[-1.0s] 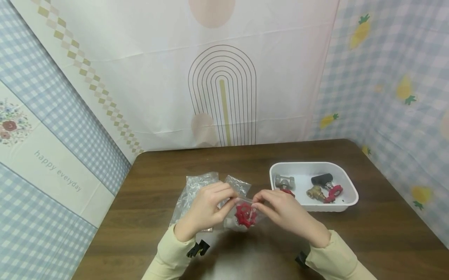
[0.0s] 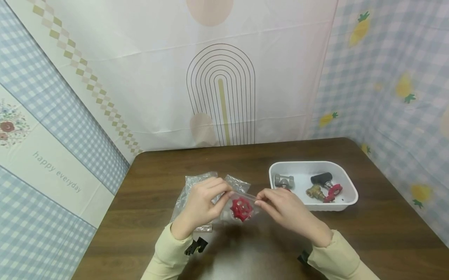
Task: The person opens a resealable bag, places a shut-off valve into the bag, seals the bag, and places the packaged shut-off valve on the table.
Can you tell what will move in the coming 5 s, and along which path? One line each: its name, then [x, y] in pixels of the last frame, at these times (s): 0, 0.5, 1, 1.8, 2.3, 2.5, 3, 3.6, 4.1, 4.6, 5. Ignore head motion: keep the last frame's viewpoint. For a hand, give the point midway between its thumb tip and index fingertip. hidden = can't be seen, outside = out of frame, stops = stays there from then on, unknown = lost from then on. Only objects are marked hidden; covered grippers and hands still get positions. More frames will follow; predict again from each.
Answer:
bagged white valve with red handwheel: [240, 209] [238, 207] [237, 207] [239, 210] [240, 213] [241, 212] [234, 207] [233, 202] stops
left hand: [235, 193] [230, 190] [228, 189] [234, 192] [239, 197] [238, 196] [228, 189] [222, 184] stops
right hand: [259, 203] [261, 203] [262, 202] [246, 197] [240, 199] [239, 197] [242, 195] [254, 197] [257, 200] stops

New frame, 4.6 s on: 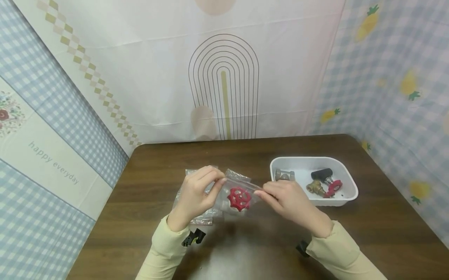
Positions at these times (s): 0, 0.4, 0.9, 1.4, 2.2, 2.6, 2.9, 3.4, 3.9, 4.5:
bagged white valve with red handwheel: [238, 200] [238, 199] [234, 197] [239, 201] [232, 194] [243, 192] [252, 183] [257, 193] [258, 211] [257, 216]
left hand: [228, 180] [227, 179] [228, 181] [234, 184] [223, 177] [229, 175] [236, 172] [240, 186] [245, 223] [240, 225]
right hand: [263, 197] [261, 198] [253, 192] [236, 185] [257, 189] [265, 183] [272, 176] [277, 190] [279, 228] [272, 229]

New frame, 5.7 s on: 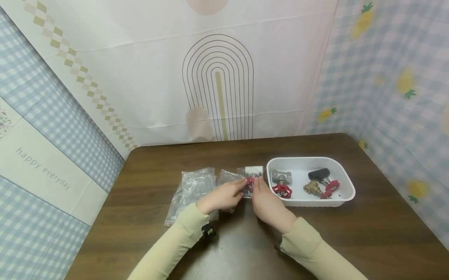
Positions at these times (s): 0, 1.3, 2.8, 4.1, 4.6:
bagged white valve with red handwheel: [253, 178] [248, 170] stops
clear resealable bag: [228, 184] [224, 190] [223, 196] [234, 167] [231, 160]
pile of clear plastic bags: [192, 194] [189, 195] [181, 202] stops
left hand: [247, 186] [228, 183] [220, 200] [226, 166] [234, 172]
right hand: [256, 189] [241, 182] [233, 209] [242, 169] [237, 175]

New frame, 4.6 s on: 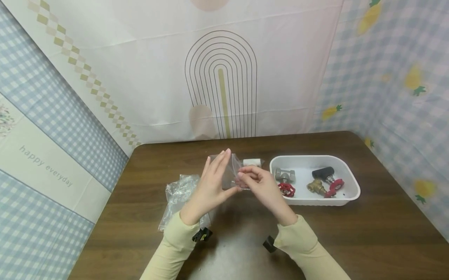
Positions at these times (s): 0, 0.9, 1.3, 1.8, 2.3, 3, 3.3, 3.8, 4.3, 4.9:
clear resealable bag: [229, 170] [236, 180] [236, 178] [242, 178] [242, 181] [241, 183] stops
left hand: [236, 171] [244, 180] [241, 177] [248, 176] [248, 178] [250, 179] [250, 181] [246, 177] [248, 179] [248, 180]
right hand: [240, 173] [240, 179] [243, 174] [246, 176] [241, 182] [243, 183] [239, 185] [242, 183] stops

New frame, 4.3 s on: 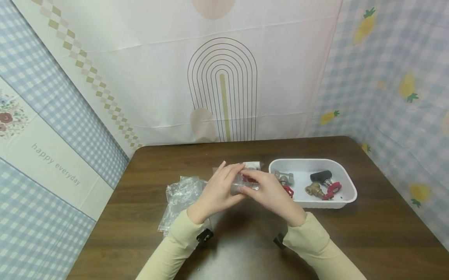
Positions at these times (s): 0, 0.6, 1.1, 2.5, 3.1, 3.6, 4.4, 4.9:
right hand: [240, 180] [242, 182] [241, 185] [240, 187] [258, 175] [315, 173] [323, 199] [320, 191]

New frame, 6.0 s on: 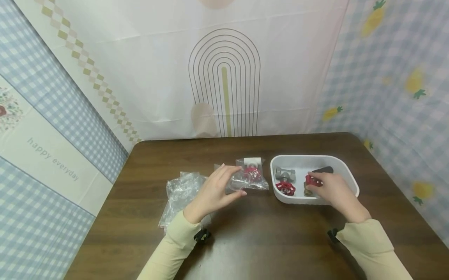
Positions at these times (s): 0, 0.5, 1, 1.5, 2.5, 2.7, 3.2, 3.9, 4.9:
clear resealable bag: [235, 179] [235, 179] [235, 179] [234, 179] [235, 182] [235, 182] [235, 184] [235, 187] [237, 189]
brass valve with red handwheel: [311, 184] [318, 186] [318, 187] [317, 169] [256, 181] [254, 181] [249, 182] stops
right hand: [309, 182] [316, 185] [317, 186] [317, 170] [257, 181] [255, 181] [249, 182] stops

